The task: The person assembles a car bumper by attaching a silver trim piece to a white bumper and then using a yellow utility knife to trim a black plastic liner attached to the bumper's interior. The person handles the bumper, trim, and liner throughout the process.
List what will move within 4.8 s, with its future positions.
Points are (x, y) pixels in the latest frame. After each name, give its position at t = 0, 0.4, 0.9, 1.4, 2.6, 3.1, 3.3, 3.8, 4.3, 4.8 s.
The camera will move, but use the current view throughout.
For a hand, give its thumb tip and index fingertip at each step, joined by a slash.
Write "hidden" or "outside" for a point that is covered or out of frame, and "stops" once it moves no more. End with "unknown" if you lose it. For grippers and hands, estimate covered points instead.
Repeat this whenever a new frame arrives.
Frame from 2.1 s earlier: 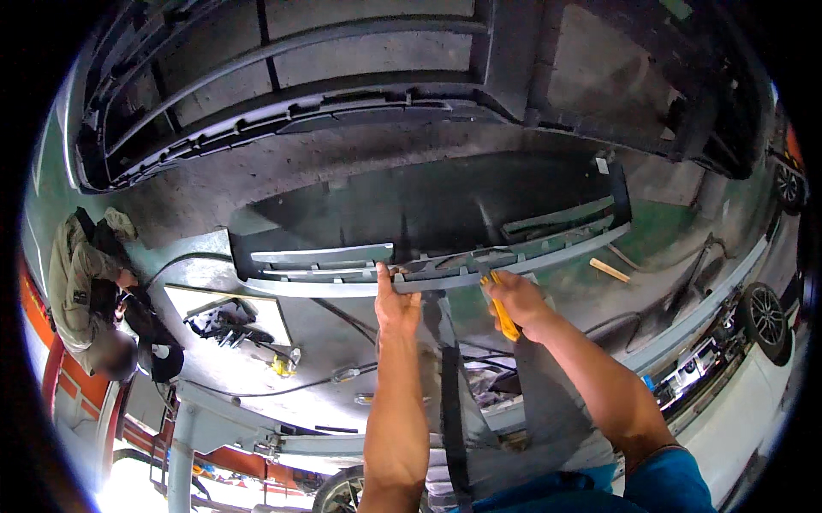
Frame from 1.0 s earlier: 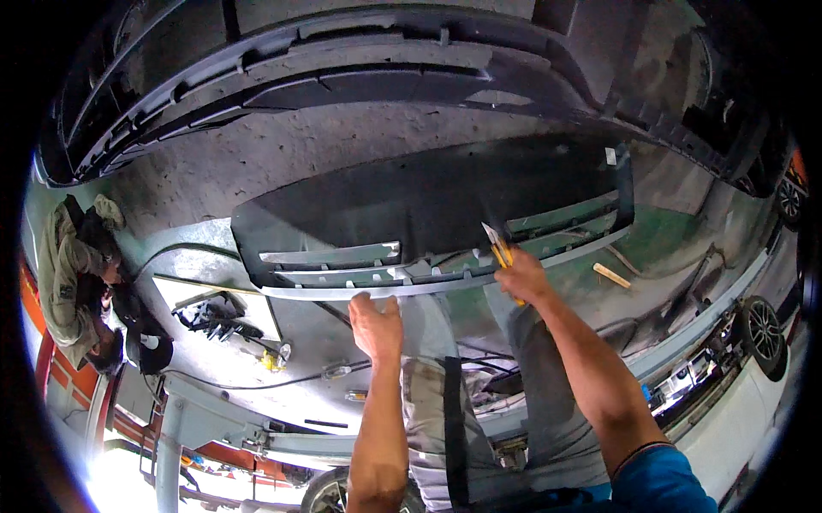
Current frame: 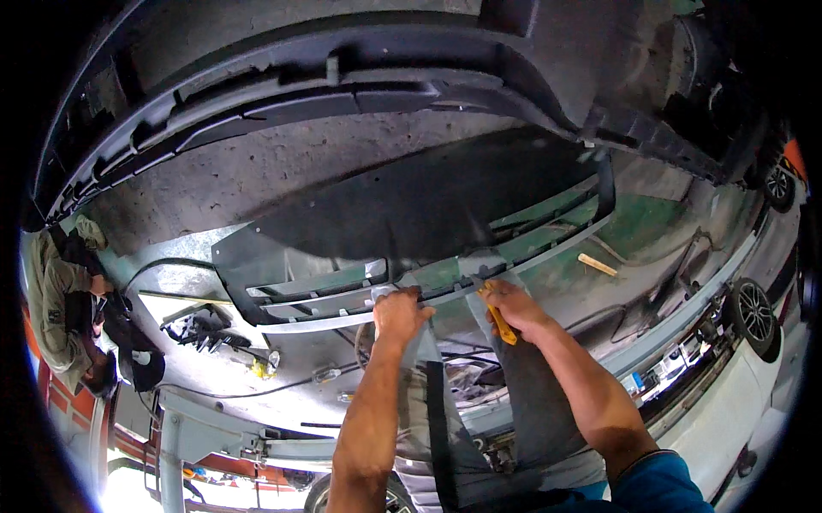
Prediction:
yellow utility knife: (497, 313) (496, 316) (496, 317) (493, 318) (475, 295) (473, 292) (497, 273) (460, 304) stops
right hand: (483, 293)/(482, 293) (479, 291)/(479, 295) (478, 290)/(481, 302) (473, 292)/(477, 303) (478, 305)/(481, 294) (477, 303)/(482, 292) (489, 286)/(499, 276) (457, 315)/(467, 299) (453, 312)/(468, 301) (455, 306)/(469, 303)

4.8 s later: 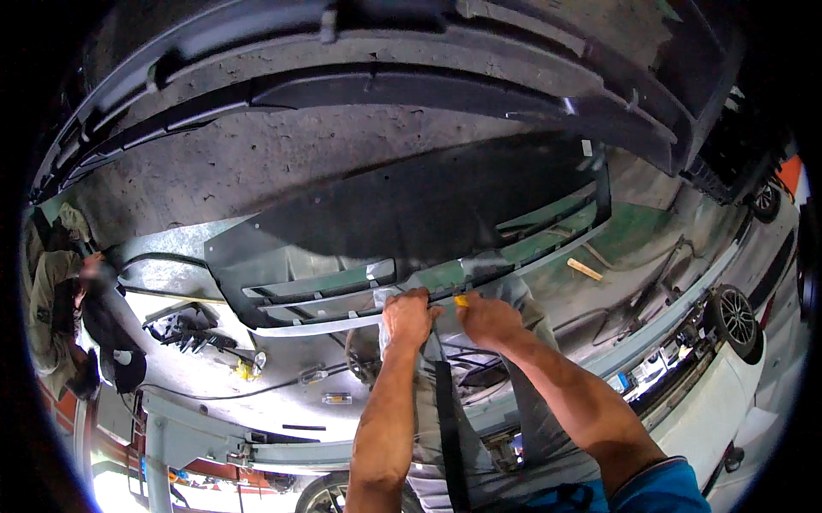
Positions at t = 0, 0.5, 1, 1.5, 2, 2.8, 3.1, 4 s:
yellow utility knife: (464, 303) (464, 301) (465, 300) (451, 311) (494, 311) (485, 315) (472, 307) (466, 302)
right hand: (462, 307)/(474, 304) (462, 308)/(477, 306) (467, 307)/(478, 303) (448, 317)/(457, 311) (482, 291)/(481, 308) (472, 298)/(471, 310) (473, 315)/(483, 297) (464, 311)/(478, 303)

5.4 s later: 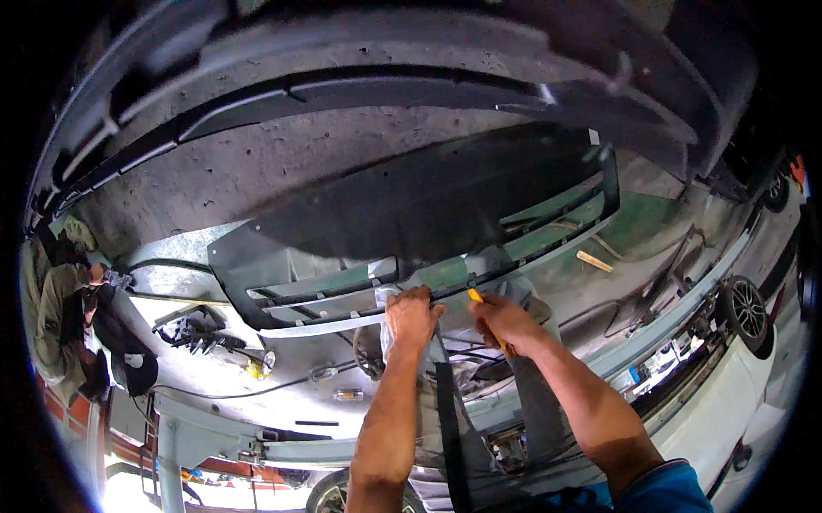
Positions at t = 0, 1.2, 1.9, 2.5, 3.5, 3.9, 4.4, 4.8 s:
black bumper panel with silver trim: (424, 227) (424, 225) (413, 225) (403, 227) (371, 234) (367, 235) (371, 238) (376, 241)
yellow utility knife: (487, 315) (512, 262) (475, 254) (479, 265) (486, 331) (484, 332) (490, 330) (470, 322)
left hand: (442, 309)/(425, 299) (432, 306)/(424, 286) (335, 303)/(349, 290) (356, 291)/(356, 293) (370, 303)/(364, 297) (376, 305)/(369, 300) (378, 310)/(374, 304) (379, 312)/(374, 309)
right hand: (472, 304)/(472, 310) (499, 280)/(503, 264) (475, 268)/(482, 251) (472, 282)/(476, 253) (473, 318)/(471, 295) (468, 315)/(467, 306) (473, 317)/(470, 308) (476, 335)/(467, 303)

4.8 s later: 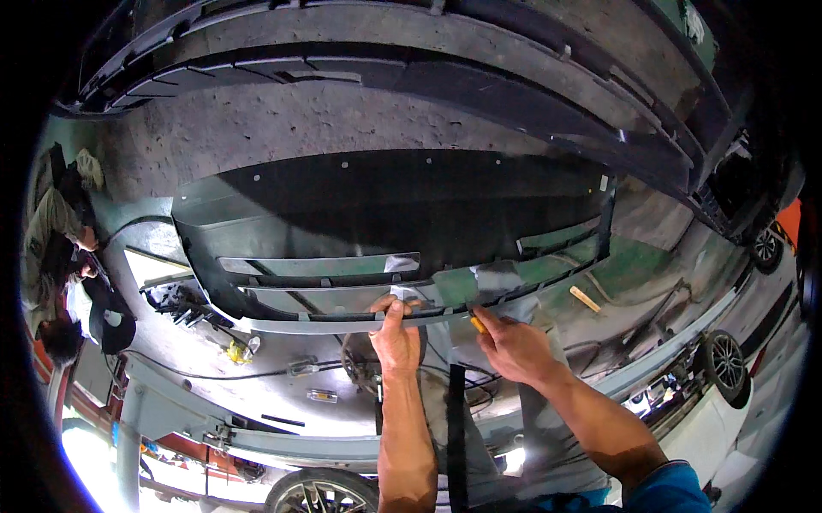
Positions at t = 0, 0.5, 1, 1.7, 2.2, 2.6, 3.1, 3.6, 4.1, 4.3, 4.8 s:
black bumper panel with silver trim: (406, 237) (404, 236) (411, 242) (458, 251) (452, 243) (444, 239) stops
yellow utility knife: (480, 326) (486, 322) (547, 289) (594, 294) (551, 326) (549, 327) (538, 332) stops
left hand: (398, 304)/(392, 301) (401, 306)/(393, 300) (395, 303)/(390, 298) (376, 296)/(375, 296) (384, 297)/(381, 296) (395, 298)/(388, 296) (404, 299)/(393, 295) stops
right hand: (485, 338)/(480, 308) (484, 333)/(485, 327) (537, 280)/(540, 259) (585, 298)/(586, 286) (549, 303)/(538, 299) (546, 302)/(538, 301) (536, 308)/(529, 311) (534, 311)/(527, 314) (536, 310)/(527, 309) (535, 310)/(528, 311) (531, 311)/(525, 315)

